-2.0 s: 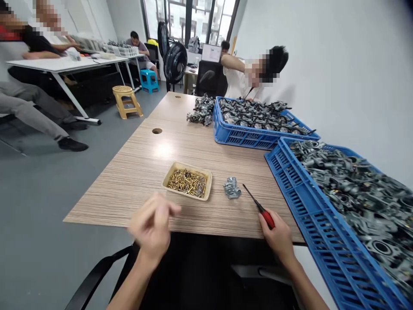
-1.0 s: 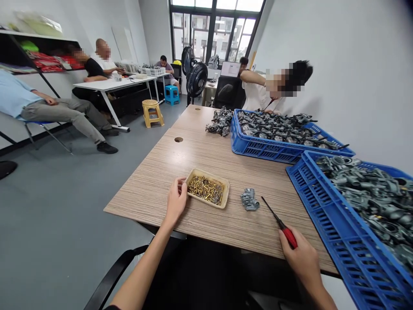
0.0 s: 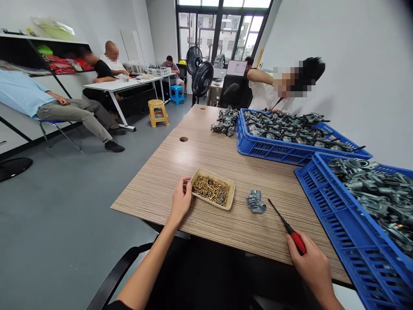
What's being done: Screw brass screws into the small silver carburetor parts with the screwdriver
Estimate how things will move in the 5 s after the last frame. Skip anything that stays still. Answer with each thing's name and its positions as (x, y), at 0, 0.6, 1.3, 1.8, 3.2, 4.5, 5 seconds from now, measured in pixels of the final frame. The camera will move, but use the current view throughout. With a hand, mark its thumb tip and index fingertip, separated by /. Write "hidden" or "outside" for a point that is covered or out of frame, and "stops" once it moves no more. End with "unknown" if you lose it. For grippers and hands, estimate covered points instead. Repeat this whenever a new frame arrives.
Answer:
red-handled screwdriver: (288, 228) (288, 228) (288, 228) (289, 229) (288, 228) (297, 234) (296, 233)
left hand: (190, 182)/(192, 180) (190, 183)/(192, 180) (190, 183)/(192, 180) (190, 183)/(192, 180) (191, 183)/(192, 180) (212, 192)/(214, 190) (209, 180)/(211, 182)
right hand: (288, 236)/(290, 231) (288, 236)/(289, 231) (288, 236)/(289, 231) (288, 237)/(289, 231) (288, 236)/(289, 232) (291, 239)/(299, 237) (292, 239)/(299, 237)

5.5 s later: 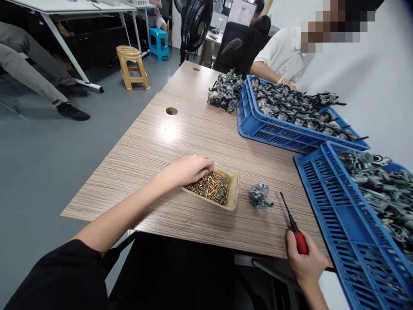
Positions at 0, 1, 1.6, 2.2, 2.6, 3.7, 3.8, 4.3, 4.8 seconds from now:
red-handled screwdriver: (294, 226) (293, 225) (293, 225) (293, 225) (305, 221) (230, 178) (229, 179) (218, 178) (216, 174)
left hand: (207, 171)/(213, 174) (208, 170)/(208, 172) (209, 165)/(207, 166) (205, 171)/(209, 170) (207, 152)/(206, 153) (203, 147)/(199, 158) stops
right hand: (290, 232)/(295, 228) (289, 231)/(295, 228) (289, 232)/(295, 228) (289, 231)/(294, 228) (296, 226)/(312, 220) (231, 173)/(227, 176) (230, 177)/(226, 179) (215, 184)/(210, 179) (218, 177)/(213, 173)

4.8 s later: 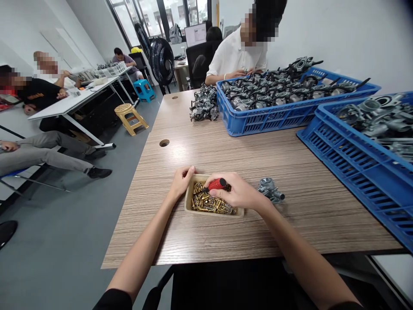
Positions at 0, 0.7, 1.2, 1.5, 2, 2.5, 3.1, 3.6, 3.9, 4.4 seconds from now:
red-handled screwdriver: (208, 189) (213, 180) (218, 172) (218, 171) (218, 171) (219, 172) (216, 171) (220, 172) (221, 168) (213, 177)
right hand: (210, 191)/(204, 189) (216, 178)/(214, 179) (220, 164)/(221, 169) (220, 165)/(222, 167) (220, 164)/(221, 167) (220, 164)/(221, 168) (218, 166)/(218, 168) (221, 165)/(224, 169) (225, 161)/(223, 165) (214, 173)/(213, 175)

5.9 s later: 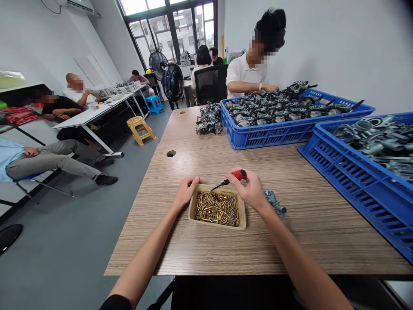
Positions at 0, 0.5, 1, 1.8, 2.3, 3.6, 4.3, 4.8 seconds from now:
red-handled screwdriver: (227, 182) (223, 185) (222, 197) (231, 182) (232, 182) (230, 186) stops
right hand: (226, 176)/(227, 180) (222, 181)/(224, 186) (219, 186)/(225, 194) (231, 173)/(235, 182) (230, 172)/(236, 182) (227, 174)/(235, 186) (226, 178)/(228, 184) (227, 177)/(231, 179)

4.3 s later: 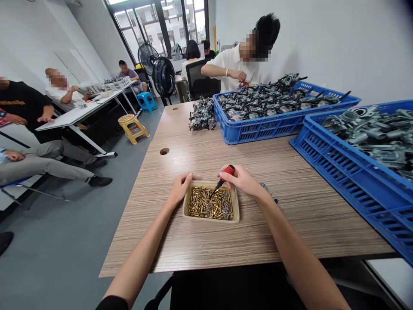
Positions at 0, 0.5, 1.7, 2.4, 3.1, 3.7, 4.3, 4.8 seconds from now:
right hand: (218, 174)/(222, 179) (220, 172)/(224, 174) (219, 172)/(224, 177) (217, 171)/(220, 175) (221, 168)/(226, 172) (220, 169)/(225, 173) (224, 164)/(228, 169) (225, 162)/(231, 167)

